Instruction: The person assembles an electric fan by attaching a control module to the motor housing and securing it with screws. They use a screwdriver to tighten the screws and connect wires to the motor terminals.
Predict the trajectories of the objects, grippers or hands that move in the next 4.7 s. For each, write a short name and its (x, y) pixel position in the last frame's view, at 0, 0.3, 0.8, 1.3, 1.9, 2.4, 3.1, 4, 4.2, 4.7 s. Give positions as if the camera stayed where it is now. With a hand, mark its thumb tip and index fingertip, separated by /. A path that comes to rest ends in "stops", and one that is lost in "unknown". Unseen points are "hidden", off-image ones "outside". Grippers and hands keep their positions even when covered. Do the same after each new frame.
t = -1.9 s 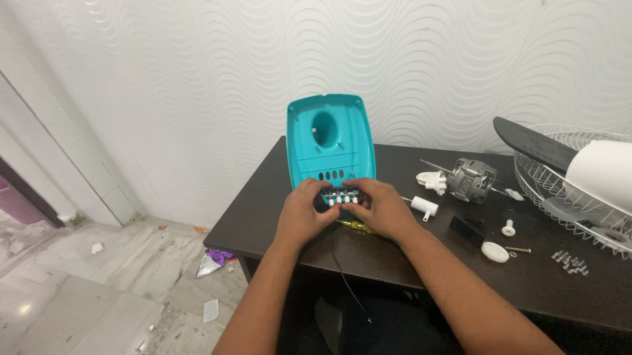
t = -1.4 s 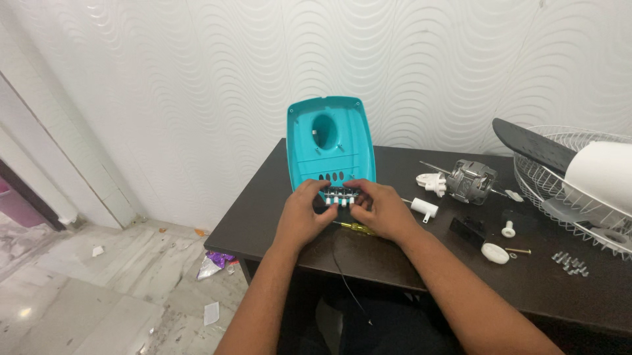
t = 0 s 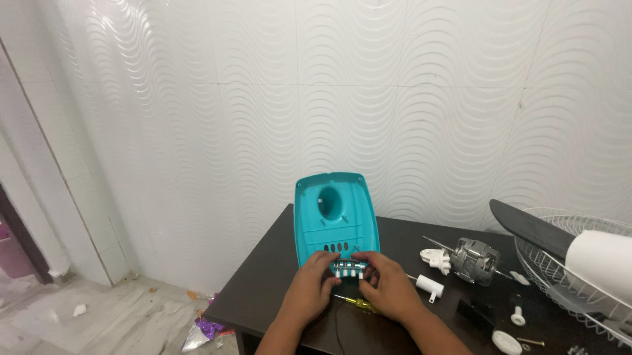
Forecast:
push-button switch assembly with white buttons: (349, 269) (347, 269) (344, 268) (344, 268) (347, 264) (346, 258) (334, 247) outside outside outside
left hand: (337, 280)/(336, 254) (335, 280)/(336, 256) (332, 277)/(333, 255) (329, 277)/(330, 253) (324, 269)/(323, 252) (319, 267)/(324, 261) (314, 260)/(314, 256) outside outside outside
right hand: (363, 283)/(355, 257) (361, 282)/(353, 254) (357, 283)/(354, 257) (352, 282)/(359, 254) (356, 265)/(368, 263) (363, 260)/(364, 271) (354, 247)/(354, 250) outside outside outside

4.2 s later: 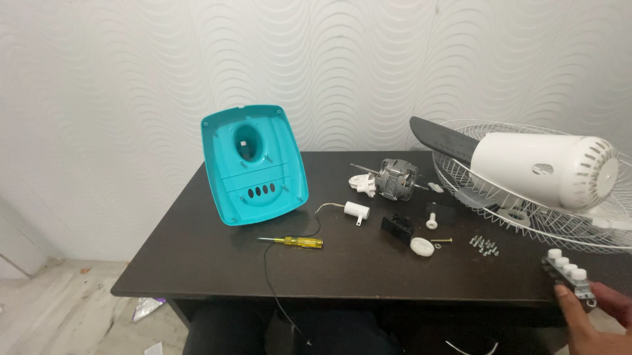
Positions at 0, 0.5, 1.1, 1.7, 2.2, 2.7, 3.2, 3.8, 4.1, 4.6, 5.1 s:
push-button switch assembly with white buttons: (568, 277) (541, 261) (536, 250) stops
gray metal fan motor: (397, 179) (397, 179) (397, 179) (397, 179) (397, 179) (397, 179) (394, 168) (389, 168) (384, 151) (363, 195) (341, 219)
yellow-handled screwdriver: (295, 242) (295, 242) (295, 242) (295, 242) (295, 242) (295, 242) (295, 242) (295, 242) (295, 242) (333, 200) hidden
left hand: (280, 324)/(278, 316) outside outside (236, 201)/(204, 186) (260, 227)/(213, 187) (262, 234)/(218, 191) (259, 240)/(218, 199) (245, 242)/(231, 217) (306, 276)/(272, 227) (350, 233)/(332, 197) (341, 227)/(345, 189)
right hand: (564, 290)/(580, 289) (553, 283)/(581, 285) (440, 266)/(448, 263) (385, 230)/(389, 222) (396, 215)/(404, 209) (396, 216)/(408, 207) (388, 177)/(402, 147) (377, 191)/(385, 145) (363, 175)/(389, 124) (337, 214)/(376, 166) (317, 243)/(344, 189)

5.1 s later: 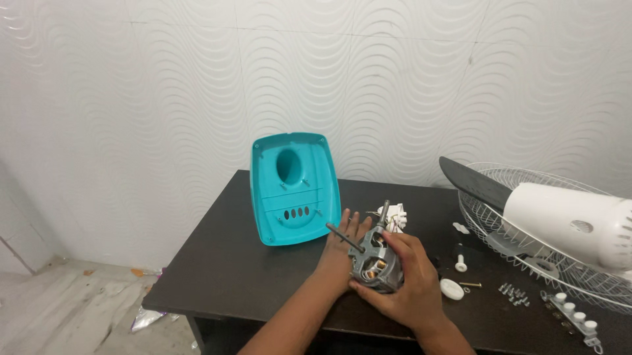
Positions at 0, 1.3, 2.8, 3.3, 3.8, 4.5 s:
gray metal fan motor: (378, 261) (337, 275) (323, 278) (310, 278) stops
black plastic control module: (431, 262) (431, 262) (431, 262) (420, 261) (375, 274) (363, 293)
left hand: (367, 266)/(372, 228) (352, 298)/(314, 236) (329, 302)/(325, 258) (308, 307)/(304, 261) stops
right hand: (353, 284)/(385, 233) (347, 303)/(341, 265) (352, 311)/(370, 255) (423, 269)/(423, 247) (377, 280)/(380, 254) (349, 298)/(372, 276)

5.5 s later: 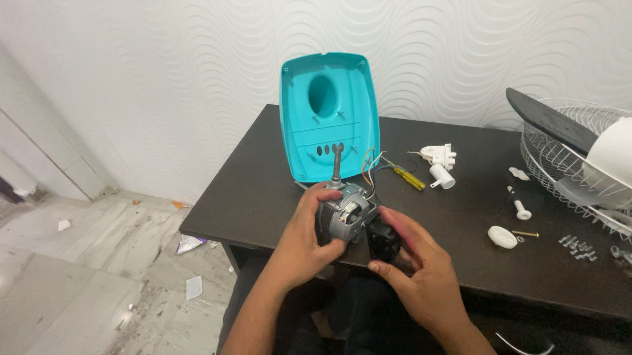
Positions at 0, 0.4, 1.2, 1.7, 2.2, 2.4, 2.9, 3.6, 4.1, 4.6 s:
gray metal fan motor: (344, 214) (342, 213) (339, 211) (345, 216) (348, 218) (349, 218) (353, 216) (352, 220) stops
black plastic control module: (383, 240) (366, 237) (369, 228) (369, 239) stops
left hand: (338, 241)/(334, 195) (336, 245)/(336, 194) (351, 239)/(330, 194) (346, 244)/(340, 196) (347, 246)/(347, 194) (347, 245)/(347, 193) (348, 243)/(353, 199) (367, 269)/(349, 200) (374, 272)/(349, 197) (373, 266)/(349, 200)
right hand: (376, 263)/(387, 210) (369, 260)/(372, 217) (368, 254)/(376, 203) (374, 270)/(375, 207) (371, 273)/(376, 213) stops

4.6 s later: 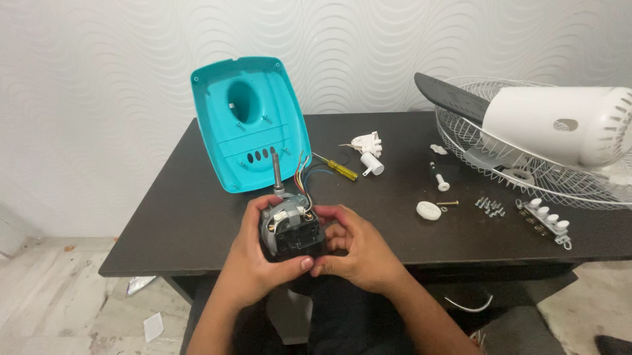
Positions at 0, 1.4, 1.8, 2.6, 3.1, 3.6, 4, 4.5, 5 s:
small silver screw: hidden hidden hidden hidden hidden hidden (503, 215) (518, 210) (345, 239)
right hand: (310, 269)/(311, 211) (493, 216)/(499, 207) (483, 210)/(491, 200) (481, 209)/(489, 199) (513, 217)/(516, 207) (509, 221)/(516, 208) (502, 218)/(514, 212) (518, 214)/(523, 217) (356, 247)/(351, 239)

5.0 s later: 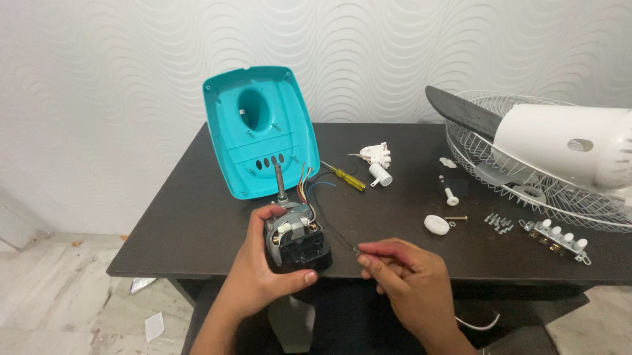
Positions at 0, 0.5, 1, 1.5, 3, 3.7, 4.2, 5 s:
yellow-handled screwdriver: (346, 177) (346, 177) (346, 177) (346, 177) (358, 200) (392, 271) (367, 266) (370, 266)
small silver screw: (355, 249) (326, 238) stops
right hand: (367, 259)/(361, 250) (333, 242)/(328, 236) (331, 242)/(330, 237) (333, 241)/(332, 244) (367, 204)/(366, 193) (393, 289)/(396, 265) (373, 291)/(369, 264) (370, 276)/(379, 265)

